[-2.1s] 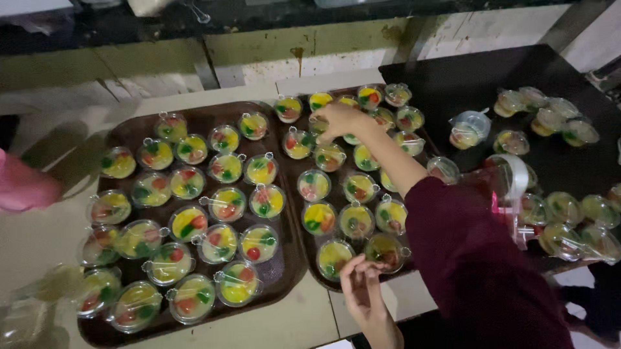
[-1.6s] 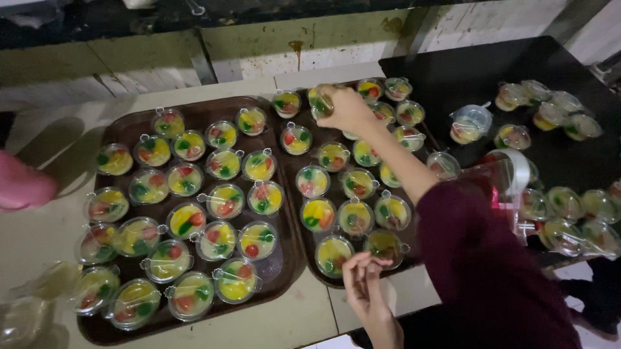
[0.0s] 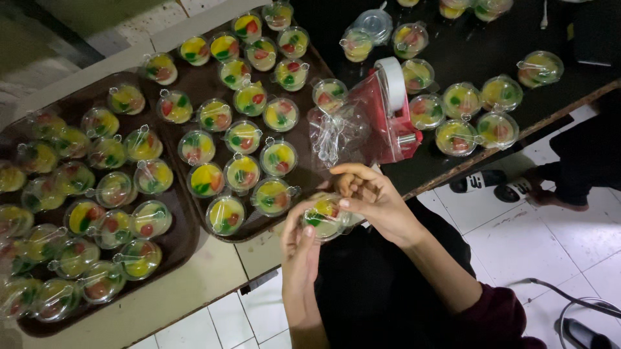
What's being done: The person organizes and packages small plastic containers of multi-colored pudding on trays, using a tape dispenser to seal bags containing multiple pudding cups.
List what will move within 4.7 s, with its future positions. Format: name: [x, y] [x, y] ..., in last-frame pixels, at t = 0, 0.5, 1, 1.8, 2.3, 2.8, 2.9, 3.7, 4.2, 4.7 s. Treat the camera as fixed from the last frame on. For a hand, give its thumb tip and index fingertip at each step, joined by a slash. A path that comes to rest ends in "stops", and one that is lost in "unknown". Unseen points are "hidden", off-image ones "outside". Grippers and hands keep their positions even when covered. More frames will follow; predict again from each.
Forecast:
lidded pudding cup: [325, 217] [327, 221] [319, 210] [288, 197] [203, 74] [203, 81] stops
left hand: [315, 233]/[316, 210] [321, 235]/[324, 213] [303, 217]/[297, 191] [288, 220]/[251, 192] [226, 239]/[230, 203] [238, 227]/[240, 200] [240, 226]/[242, 201] [286, 222]/[289, 203] [290, 219]/[295, 202] [289, 218]/[296, 202]
right hand: [340, 210]/[332, 178] [329, 214]/[323, 183] [323, 211]/[312, 182] [285, 234]/[257, 183] [191, 110]/[174, 59] [185, 96]/[177, 60] [220, 91]/[216, 64] [412, 143]/[400, 127] [413, 146]/[401, 127] [408, 143]/[399, 129]

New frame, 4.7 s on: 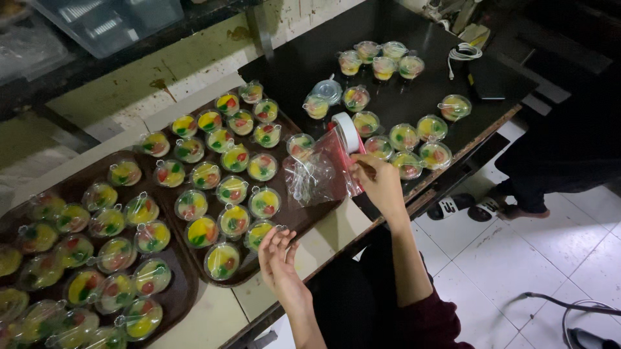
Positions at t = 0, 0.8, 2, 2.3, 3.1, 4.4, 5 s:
clear zip bag of spoons: [319, 172] [314, 186] [317, 195] [325, 205] [332, 218] [326, 197] [333, 208]
left hand: [273, 250]/[278, 236] [273, 250]/[277, 236] [314, 233]/[297, 216] [307, 234]/[289, 217] [307, 238]/[287, 220] [309, 212]/[286, 198] [303, 225]/[294, 220]
right hand: [361, 174]/[352, 165] [337, 198]/[327, 176] [312, 204]/[304, 195] [307, 216]/[301, 199] [317, 217]/[304, 201] [329, 201]/[329, 176] [332, 210]/[320, 194]

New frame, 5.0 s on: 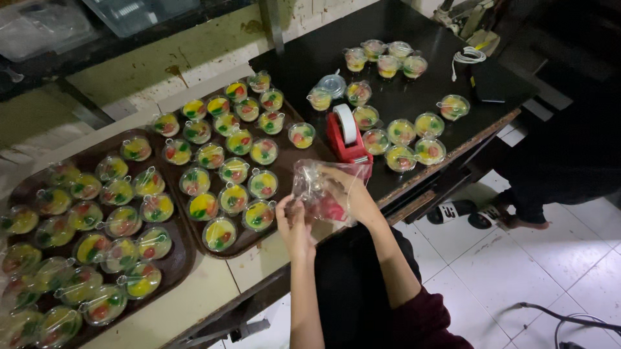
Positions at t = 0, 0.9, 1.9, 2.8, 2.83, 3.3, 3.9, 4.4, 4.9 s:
clear zip bag of spoons: [328, 191] [311, 162] [312, 167] [312, 167] [312, 167] [311, 166] [300, 172] stops
stack of clear plastic lids: [332, 85] [332, 85] [336, 74] [380, 76] [382, 79] [384, 106] stops
left hand: [300, 206]/[291, 201] [304, 203]/[274, 197] [311, 203]/[287, 190] [328, 226]/[338, 213] [329, 226]/[339, 213] [313, 214]/[298, 191] [308, 225]/[294, 206] [311, 225]/[292, 203] [317, 223]/[300, 204]
right hand: [327, 192]/[317, 177] [334, 80]/[304, 64] [323, 94]/[336, 58] [373, 103]/[382, 60] [375, 106]/[385, 63] [354, 164]/[346, 160] [330, 185]/[312, 181] [311, 194]/[295, 194] [303, 185]/[304, 178]

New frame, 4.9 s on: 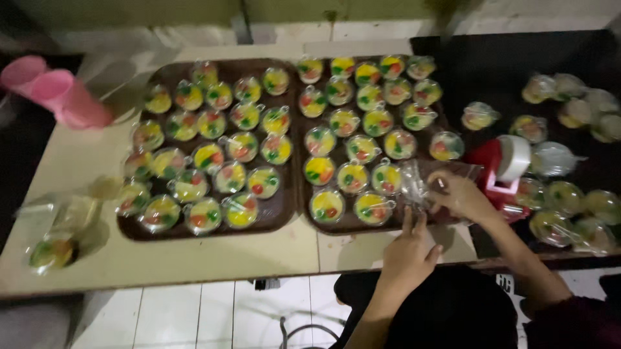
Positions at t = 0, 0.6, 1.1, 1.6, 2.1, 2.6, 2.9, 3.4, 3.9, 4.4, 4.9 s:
small clear plastic spoon: hidden hidden [494, 211] [464, 269] [451, 267] [451, 272] [455, 277] [463, 286] [437, 260] [442, 244] [435, 246]
left hand: [441, 252]/[425, 221] [442, 247]/[419, 217] [438, 246]/[416, 218] [477, 256]/[473, 224] [451, 255]/[444, 239] [454, 259]/[449, 248] [471, 266]/[469, 250] [477, 272]/[483, 248] [437, 247]/[434, 230] [442, 245]/[439, 238] [436, 245]/[434, 233]
right hand: [428, 199]/[431, 193] [437, 196]/[438, 197] [486, 218]/[486, 212] [467, 271]/[455, 272] [451, 271]/[440, 272] [458, 276]/[437, 280] [450, 277]/[441, 291] [449, 296]/[435, 299] [445, 264]/[447, 285] [443, 255]/[430, 252] [439, 261]/[427, 259]

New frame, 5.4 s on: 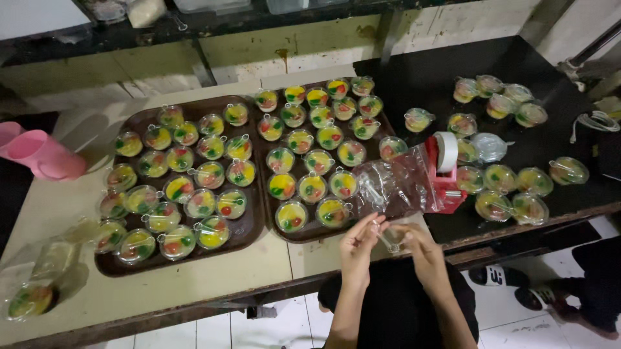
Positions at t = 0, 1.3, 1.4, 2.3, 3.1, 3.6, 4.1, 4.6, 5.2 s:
small clear plastic spoon: [389, 241] [389, 236] [396, 241] [399, 244] [397, 240] [397, 254] [406, 251] [402, 248] [388, 255]
left hand: [378, 232]/[378, 218] [381, 235]/[380, 220] [382, 236]/[381, 220] [404, 246]/[397, 235] [396, 244]/[400, 236] [383, 240]/[394, 252] [402, 243]/[406, 232] [399, 242]/[401, 226] [367, 231]/[374, 255]
right hand: [407, 241]/[394, 235] [391, 247]/[392, 237] [392, 248]/[394, 238] [398, 257]/[392, 259] [397, 254]/[388, 260] [393, 264]/[384, 258] [405, 257]/[395, 268] [399, 258]/[392, 260] [386, 267]/[381, 261]

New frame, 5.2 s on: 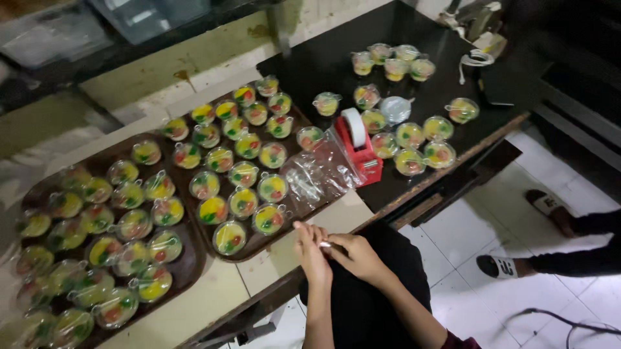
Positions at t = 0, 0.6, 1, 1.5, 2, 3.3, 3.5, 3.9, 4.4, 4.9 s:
small clear plastic spoon: [325, 244] [330, 244] [329, 238] [328, 231] [336, 228] [337, 230] [340, 225] [369, 186] [343, 162] [341, 168]
left hand: [298, 230]/[312, 249] [318, 229]/[332, 218] [327, 230]/[331, 223] [320, 245]/[320, 230] [258, 320]/[238, 306] [232, 291]/[235, 301] [230, 274]/[230, 282] [239, 290]/[237, 292] [228, 307]/[226, 300] [245, 303]/[246, 288]
right hand: [327, 256]/[322, 252] [333, 243]/[328, 254] [335, 249]/[328, 253] [338, 239]/[328, 243] [339, 234]/[328, 240] [339, 235]/[329, 241] [341, 231]/[334, 239] [348, 195]/[357, 191] [333, 187]/[352, 177] [336, 182]/[345, 176]

